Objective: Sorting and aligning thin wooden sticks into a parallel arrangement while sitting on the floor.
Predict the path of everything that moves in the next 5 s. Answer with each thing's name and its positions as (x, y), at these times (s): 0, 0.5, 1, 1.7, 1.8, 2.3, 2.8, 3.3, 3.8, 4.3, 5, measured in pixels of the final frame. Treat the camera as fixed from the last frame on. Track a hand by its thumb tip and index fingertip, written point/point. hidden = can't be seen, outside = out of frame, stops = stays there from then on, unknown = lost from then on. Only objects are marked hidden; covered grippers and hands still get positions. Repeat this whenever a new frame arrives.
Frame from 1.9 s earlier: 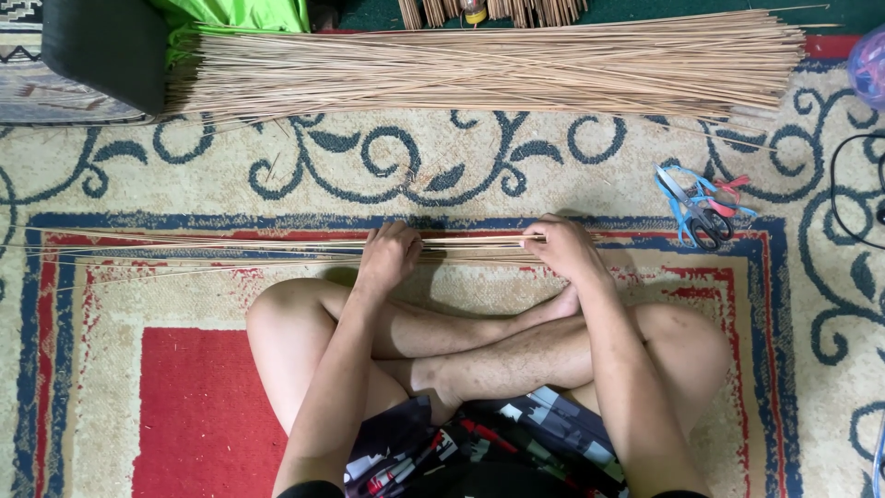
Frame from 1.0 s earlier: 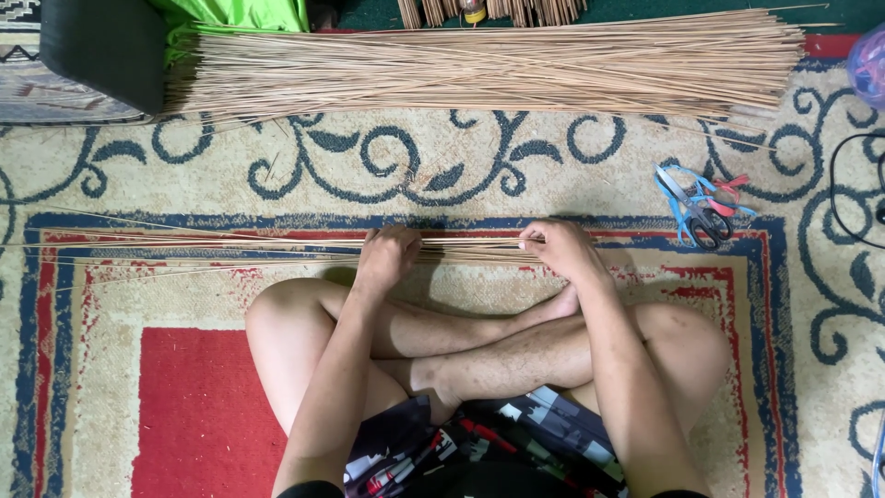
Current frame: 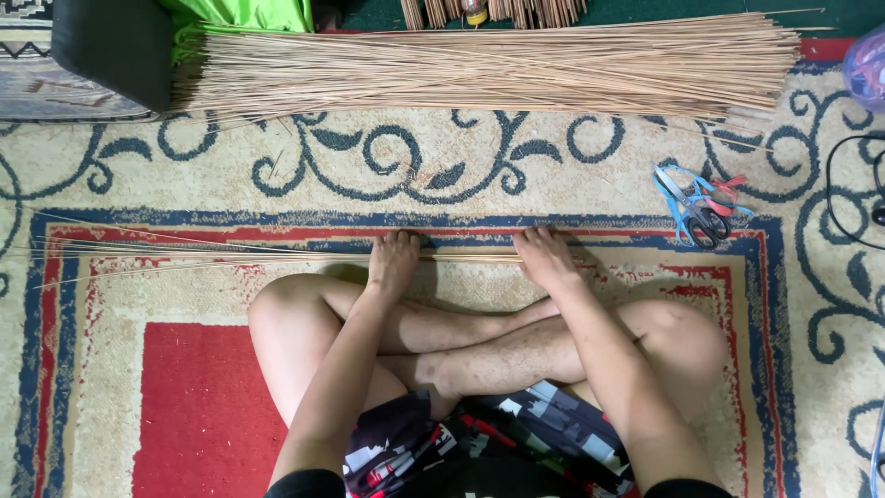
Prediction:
small bundle of thin wooden sticks: (321, 253) (321, 249) (321, 244) (329, 242) (330, 246) (322, 249) (311, 247) (309, 234) (313, 241) (313, 246) (308, 252)
left hand: (409, 250)/(409, 248) (414, 259)/(409, 246) (360, 239)/(347, 244) (400, 250)/(386, 246) (394, 250)/(386, 246) (392, 247)/(385, 245) (418, 246)/(396, 245) (403, 245)/(387, 238) (416, 246)/(405, 243) (422, 255)/(415, 241) (432, 148)/(428, 121)
right hand: (522, 266)/(519, 246) (524, 266)/(517, 250) (615, 197)/(611, 188) (634, 189)/(617, 191) (649, 189)/(621, 185) (613, 187)/(577, 195) (583, 196)/(573, 209) (546, 229)/(554, 267) (519, 250)/(527, 240) (523, 257)/(528, 243) (521, 143)/(522, 121)

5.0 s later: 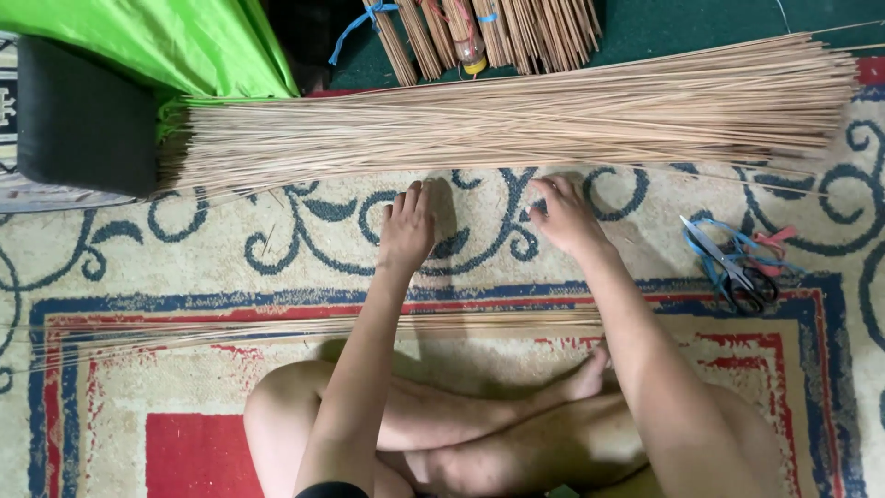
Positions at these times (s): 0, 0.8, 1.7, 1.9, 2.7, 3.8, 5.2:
single thin wooden stick: hidden hidden (334, 345) (334, 366) (333, 360) (391, 328) (470, 337)
left hand: (432, 217)/(426, 188) (427, 183)/(421, 183) (353, 342)/(341, 352) (442, 359)/(433, 365) (441, 352)/(433, 352) (386, 336)/(382, 343) (417, 346)/(409, 349)
right hand: (529, 212)/(530, 185) (543, 201)/(541, 175) (606, 326)/(613, 336) (540, 363)/(541, 356) (546, 381)/(536, 376) (555, 326)/(559, 324) (516, 363)/(516, 363)

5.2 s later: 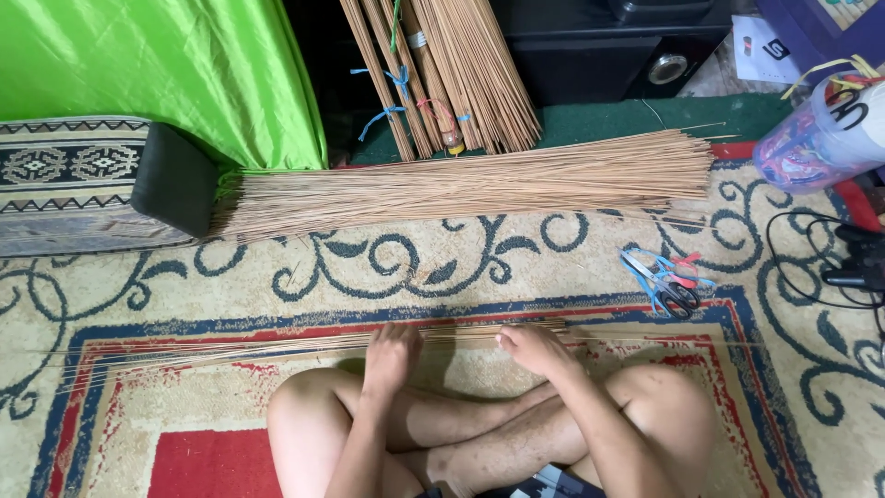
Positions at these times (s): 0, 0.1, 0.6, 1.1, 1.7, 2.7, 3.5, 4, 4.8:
single thin wooden stick: (463, 326) (466, 322) (556, 317) (456, 335) (385, 325) (354, 341) (347, 328) (351, 332) (405, 331)
left hand: (420, 340)/(414, 342) (397, 327)/(392, 334) (416, 330)/(403, 334) (413, 339)/(406, 344) (381, 334)/(377, 335) (431, 334)/(430, 340) (416, 320)/(409, 327) (443, 327)/(429, 327) (433, 337)/(429, 336)
right hand: (501, 340)/(502, 348) (515, 328)/(520, 335) (488, 325)/(494, 329) (484, 334)/(487, 338) (510, 323)/(506, 323) (510, 327)/(504, 324) (512, 320)/(508, 325) (494, 326)/(491, 326) (492, 331)/(496, 340)

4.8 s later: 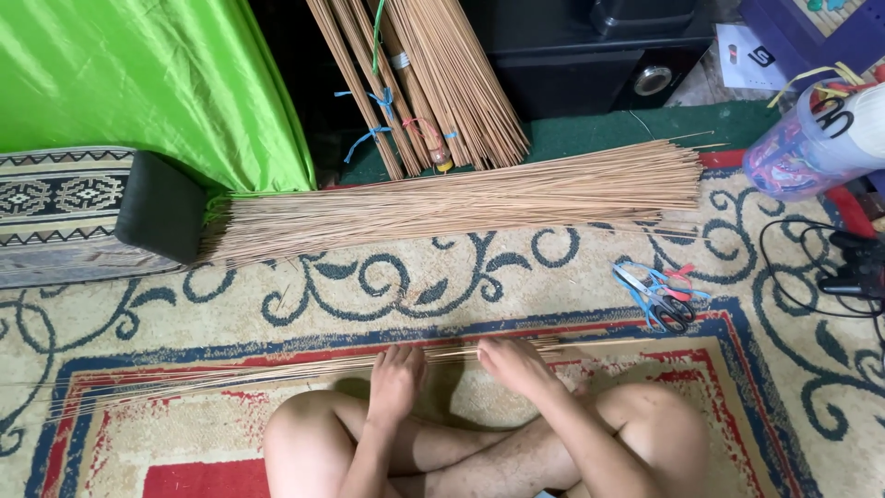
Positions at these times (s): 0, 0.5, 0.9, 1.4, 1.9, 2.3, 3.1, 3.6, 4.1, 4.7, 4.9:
single thin wooden stick: (394, 357) (449, 334) (448, 336) (347, 345) (327, 357) (327, 353) hidden hidden hidden hidden hidden
left hand: (423, 362)/(418, 361) (385, 350)/(387, 358) (386, 350)/(383, 354) (374, 346)/(366, 349) (402, 354)/(396, 358) (388, 349)/(385, 348) (404, 361)/(404, 355) (405, 362)/(404, 364) (404, 362)/(400, 355) (391, 360)/(388, 351) (393, 357)/(390, 346)
right hand: (482, 353)/(487, 362) (505, 332)/(507, 336) (509, 337)/(507, 343) (510, 338)/(505, 339) (501, 345)/(498, 346) (501, 346)/(495, 345) (504, 368)/(504, 344) (501, 370)/(498, 358) (504, 357)/(500, 354) (563, 291)/(548, 292) (549, 294)/(535, 298)

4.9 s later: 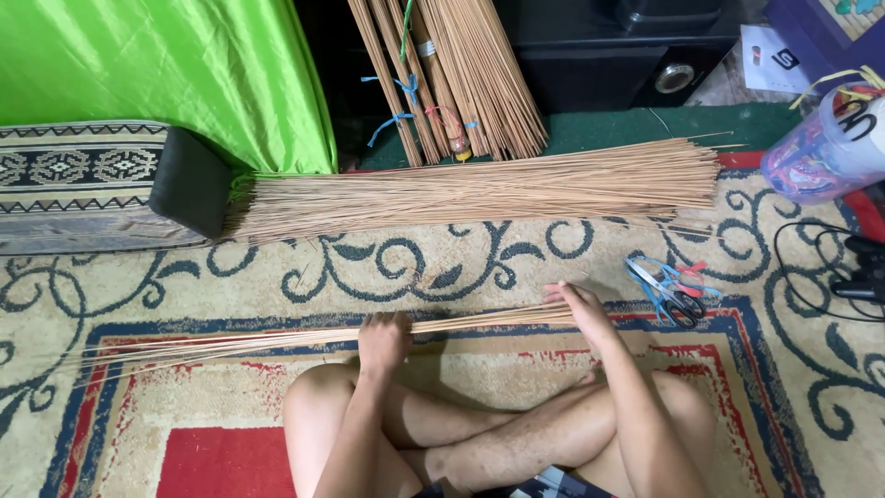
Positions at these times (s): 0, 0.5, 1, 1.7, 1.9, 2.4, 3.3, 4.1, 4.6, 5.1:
small bundle of thin wooden sticks: (332, 335) (332, 334) (327, 337) (328, 330) (326, 318) (323, 335) (329, 315) stops
left hand: (405, 336)/(402, 325) (402, 336)/(395, 325) (413, 331)/(408, 328) (413, 331)/(401, 326) (412, 322)/(396, 311) (420, 328)/(418, 327) (418, 328)/(411, 306) (407, 325)/(394, 325) (414, 320)/(410, 323) (410, 324)/(397, 322)
right hand: (560, 280)/(546, 284) (564, 282)/(559, 295) (549, 290)/(531, 309) (557, 277)/(541, 273) (546, 288)/(537, 284) (520, 300)/(521, 313) (543, 291)/(543, 288) (561, 273)/(547, 269) (530, 294)/(526, 308) (545, 289)/(542, 280)

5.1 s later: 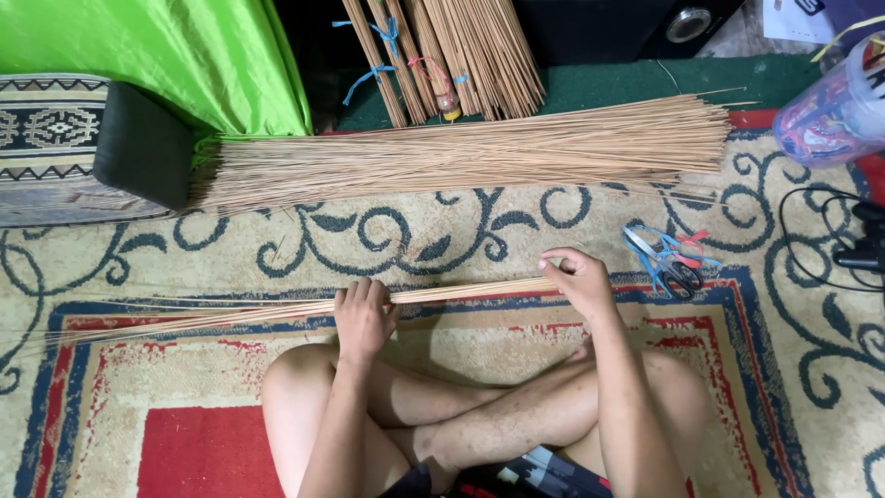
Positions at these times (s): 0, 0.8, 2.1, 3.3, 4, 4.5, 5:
small bundle of thin wooden sticks: (307, 307) (305, 310) (301, 299) (301, 322) (310, 302) (312, 294) (323, 299)
left hand: (397, 303)/(382, 301) (382, 302)/(378, 306) (396, 304)/(385, 297) (409, 315)/(387, 314) (421, 295)/(399, 295) (433, 295)/(413, 293) (435, 295)/(418, 292)
right hand: (542, 267)/(539, 257) (540, 255)/(536, 276) (517, 276)/(530, 301) (525, 278)/(536, 297) (563, 243)/(545, 238) (534, 274)/(541, 302) (566, 241)/(560, 231)

